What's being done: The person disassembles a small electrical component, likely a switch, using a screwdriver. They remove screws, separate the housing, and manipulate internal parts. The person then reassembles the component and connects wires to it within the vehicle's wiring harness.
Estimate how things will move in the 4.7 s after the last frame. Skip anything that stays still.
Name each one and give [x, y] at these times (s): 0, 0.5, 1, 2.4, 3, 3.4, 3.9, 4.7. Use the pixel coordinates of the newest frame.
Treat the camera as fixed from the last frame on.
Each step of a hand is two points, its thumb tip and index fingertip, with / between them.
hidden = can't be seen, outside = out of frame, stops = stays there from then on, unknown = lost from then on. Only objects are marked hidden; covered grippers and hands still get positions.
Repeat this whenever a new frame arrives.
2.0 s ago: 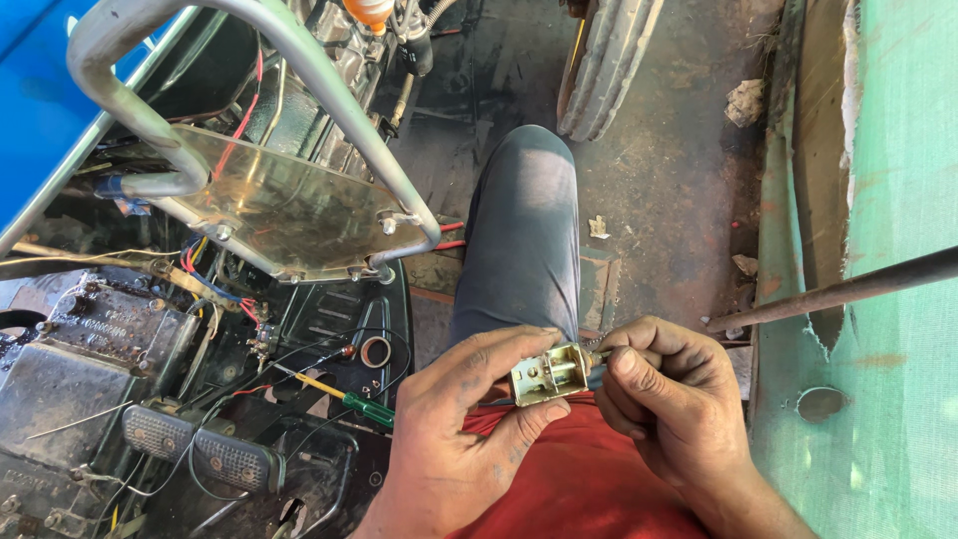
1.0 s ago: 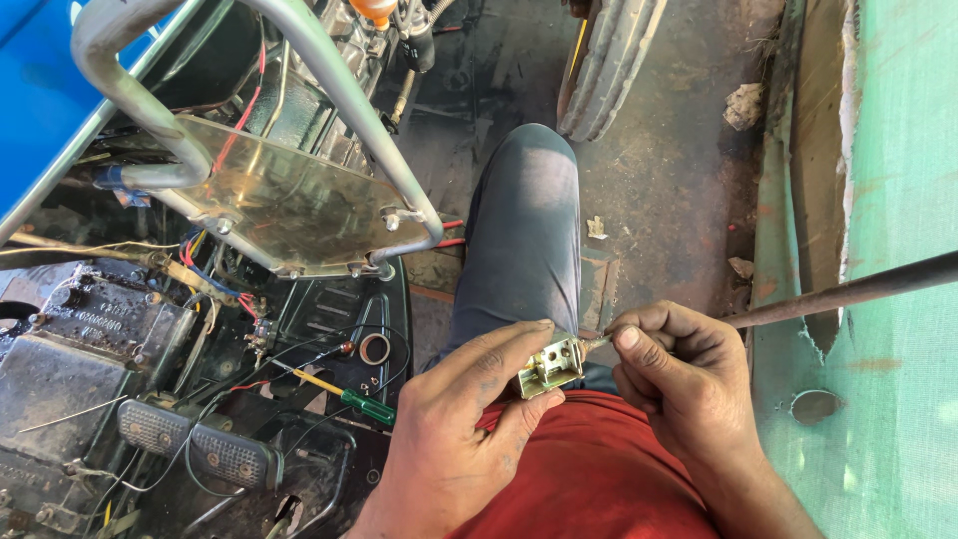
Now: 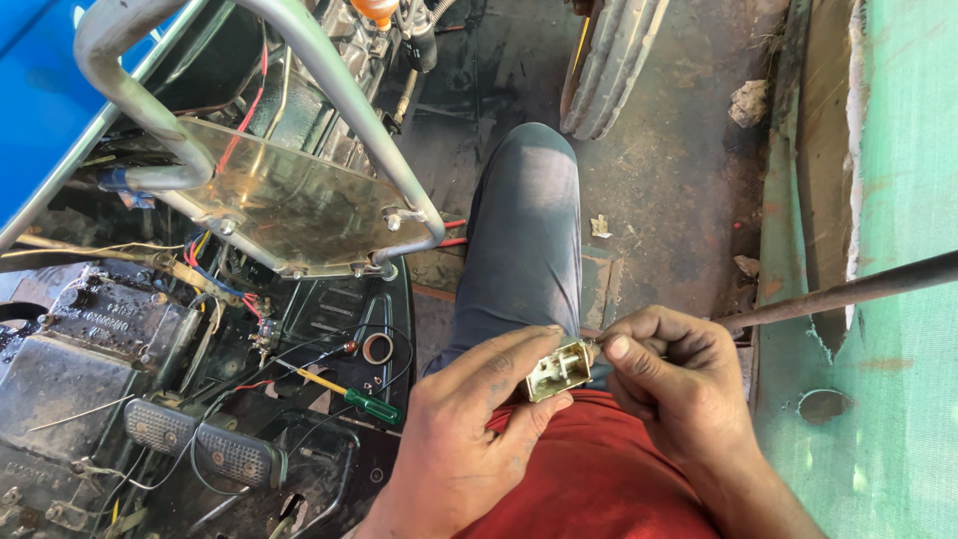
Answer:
small metal switch housing with shaft: [558, 371] [539, 367] [532, 373] [529, 371] [532, 372] [538, 379] [532, 400] [532, 404]
left hand: [569, 401]/[551, 333] [543, 398]/[540, 340] [521, 391]/[537, 347] [531, 374]/[534, 349] [535, 375]/[538, 348] [542, 381]/[546, 361] [546, 389]/[544, 370] [550, 393]/[552, 372]
right hand: [620, 341]/[612, 348] [614, 368]/[608, 364] [602, 385]/[602, 360] [603, 357]/[596, 376] [607, 351]/[604, 377] [616, 350]/[607, 375] [627, 356]/[624, 385] [627, 360]/[625, 386]

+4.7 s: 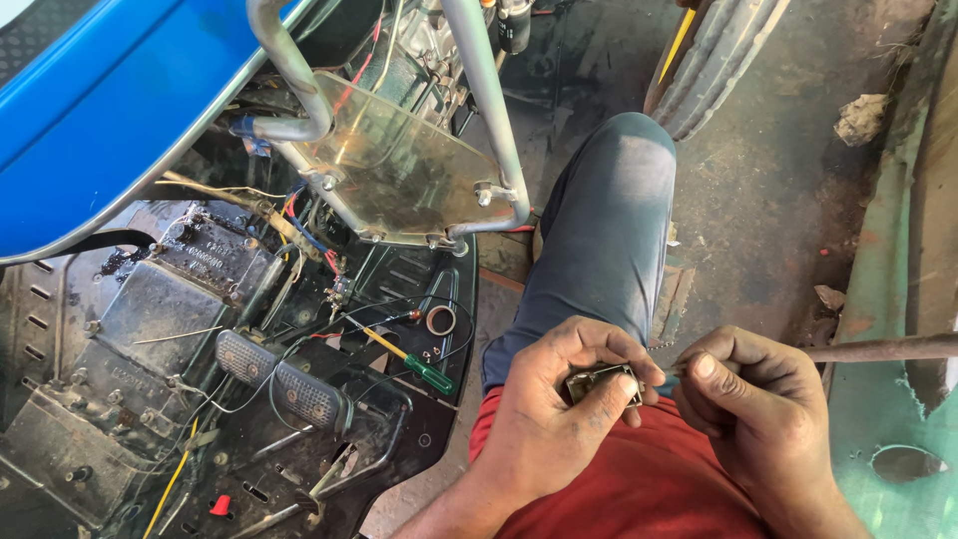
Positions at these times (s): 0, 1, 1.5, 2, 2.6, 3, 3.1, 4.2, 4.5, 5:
small metal switch housing with shaft: [603, 385] [604, 381] [597, 377] [606, 373] [603, 370] [602, 376] [603, 376] [630, 383] stops
left hand: [628, 376]/[635, 355] [621, 372]/[636, 355] [624, 369]/[628, 353] [588, 336]/[630, 339] [552, 324]/[619, 332] [545, 328]/[622, 340] [546, 327]/[622, 339] [633, 393]/[632, 355] [642, 400]/[628, 355] [649, 402]/[634, 352]
right hand: [708, 357]/[701, 383] [690, 354]/[680, 373] [695, 348]/[681, 366] [693, 337]/[676, 358] [687, 346]/[664, 344] [685, 346]/[666, 340] [686, 346]/[667, 339] [718, 347]/[690, 348] [722, 342]/[697, 336] [703, 355]/[680, 352]

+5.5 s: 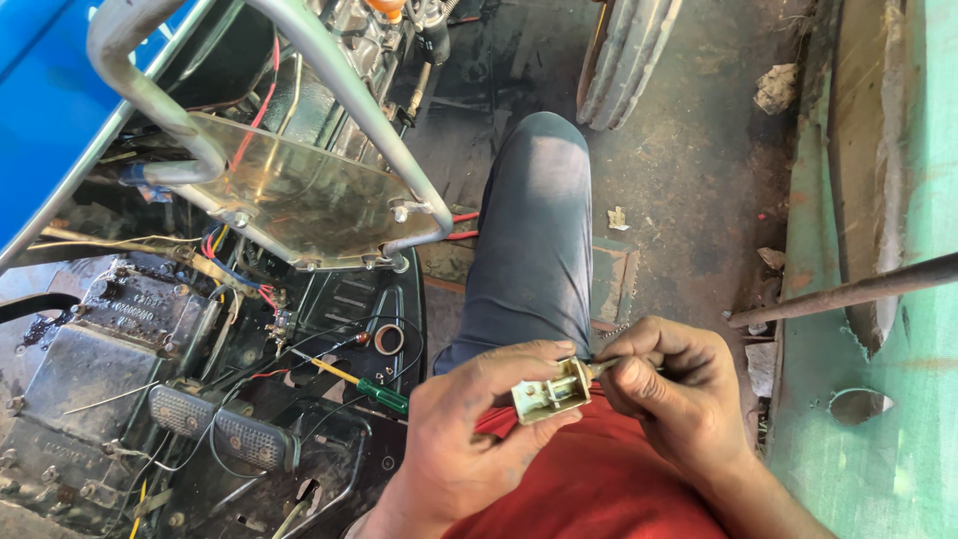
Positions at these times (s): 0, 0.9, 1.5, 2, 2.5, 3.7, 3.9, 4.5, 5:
small metal switch housing with shaft: [551, 392] [542, 399] [537, 392] [535, 382] [531, 378] [529, 316] [526, 313] stops
left hand: [572, 413]/[543, 367] [558, 434]/[539, 376] [564, 424]/[540, 366] [562, 412]/[538, 352] [557, 410]/[535, 348] [528, 326]/[520, 314] [529, 319]/[519, 312] [524, 329]/[514, 325] [487, 320]/[476, 297]
right hand: [626, 366]/[607, 365] [651, 411]/[653, 402] [607, 355]/[594, 375] [606, 346]/[592, 368] [605, 362]/[595, 366] [571, 314]/[574, 315] [577, 308]/[580, 313] [566, 311]/[573, 319] [566, 311]/[572, 320]

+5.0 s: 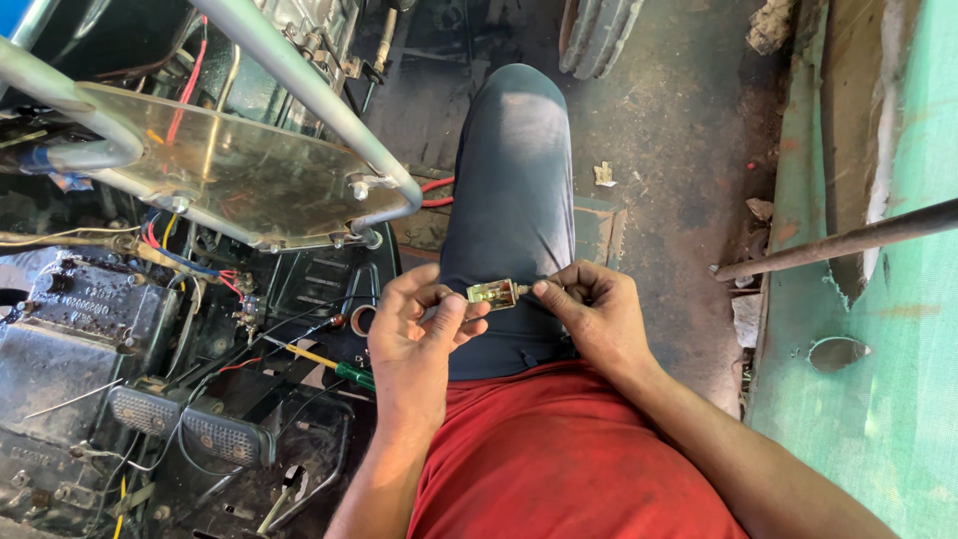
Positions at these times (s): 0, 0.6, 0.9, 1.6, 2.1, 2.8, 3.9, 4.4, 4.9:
small metal switch housing with shaft: [491, 295] [491, 297] [490, 296] [493, 298] [490, 295] [489, 299] [497, 277] stops
left hand: [454, 301]/[442, 278] [489, 291]/[466, 298] [501, 290]/[485, 294] [481, 297]/[484, 285] [494, 312]/[482, 304] [491, 310]/[481, 303] [503, 287]/[497, 278] [491, 303]/[478, 300] [492, 292]/[485, 280]
right hand: [539, 286]/[545, 294] [538, 286]/[543, 294] [539, 286]/[543, 293] [537, 287]/[544, 296] [538, 288]/[544, 297] [534, 300]/[541, 304] [522, 316]/[531, 325] [522, 315]/[531, 324] [521, 315]/[534, 313]

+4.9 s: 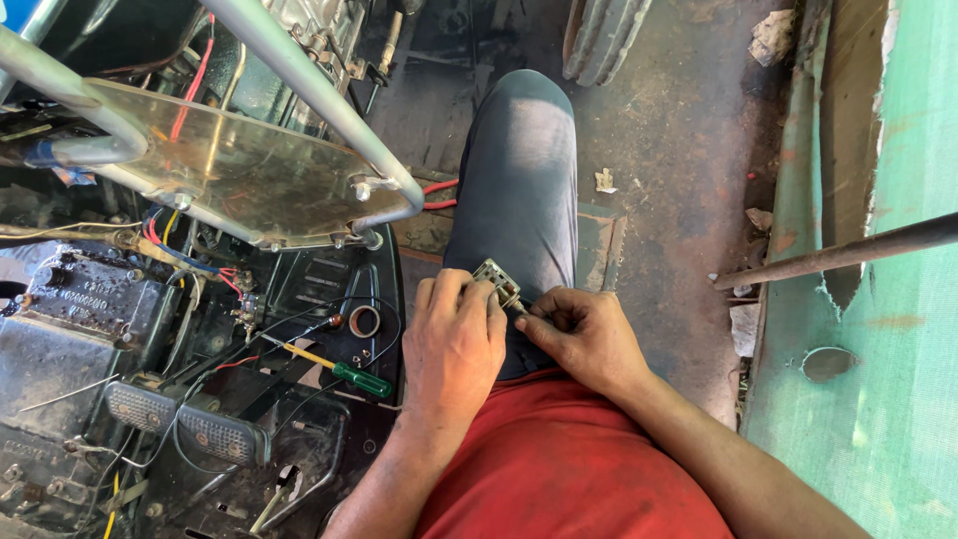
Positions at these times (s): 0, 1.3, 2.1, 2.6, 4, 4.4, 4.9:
small metal switch housing with shaft: [495, 283] [497, 284] [493, 293] [478, 313] [480, 369] [487, 376] [458, 366]
left hand: [496, 299]/[489, 287] [489, 288]/[487, 281] [492, 296]/[505, 266] [472, 316]/[494, 280] [474, 419]/[474, 301] [478, 415]/[481, 315] [443, 412]/[440, 305]
right hand: [524, 322]/[537, 321] [523, 321]/[532, 320] [537, 322]/[537, 314] [528, 355]/[532, 351] [529, 446]/[545, 424] [533, 439]/[550, 426] [526, 441]/[544, 434]

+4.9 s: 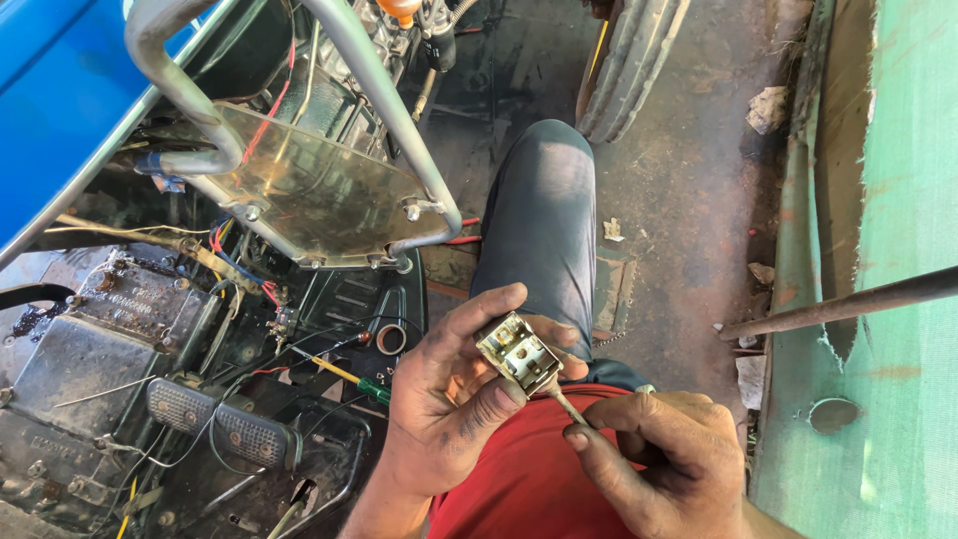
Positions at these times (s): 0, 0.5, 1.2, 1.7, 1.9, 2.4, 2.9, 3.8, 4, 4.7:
small metal switch housing with shaft: [519, 355] [544, 359] [569, 364] [557, 367] [557, 371] [518, 361] [499, 350] [505, 344] [500, 351] [490, 350]
left hand: [514, 387]/[513, 294] [539, 389]/[544, 297] [570, 373]/[576, 332] [561, 371]/[563, 331] [562, 374]/[561, 332] [523, 365]/[521, 318] [502, 358]/[494, 304] [504, 341]/[503, 297] [495, 342]/[505, 303] [492, 343]/[498, 303]
right hand: [575, 433]/[593, 426] [578, 425]/[599, 419] [578, 411]/[586, 356] [584, 387]/[588, 344] [582, 387]/[577, 344] [578, 383]/[575, 340] [554, 399]/[553, 381] [560, 395]/[563, 386] [556, 398]/[560, 387] [555, 407]/[559, 401]

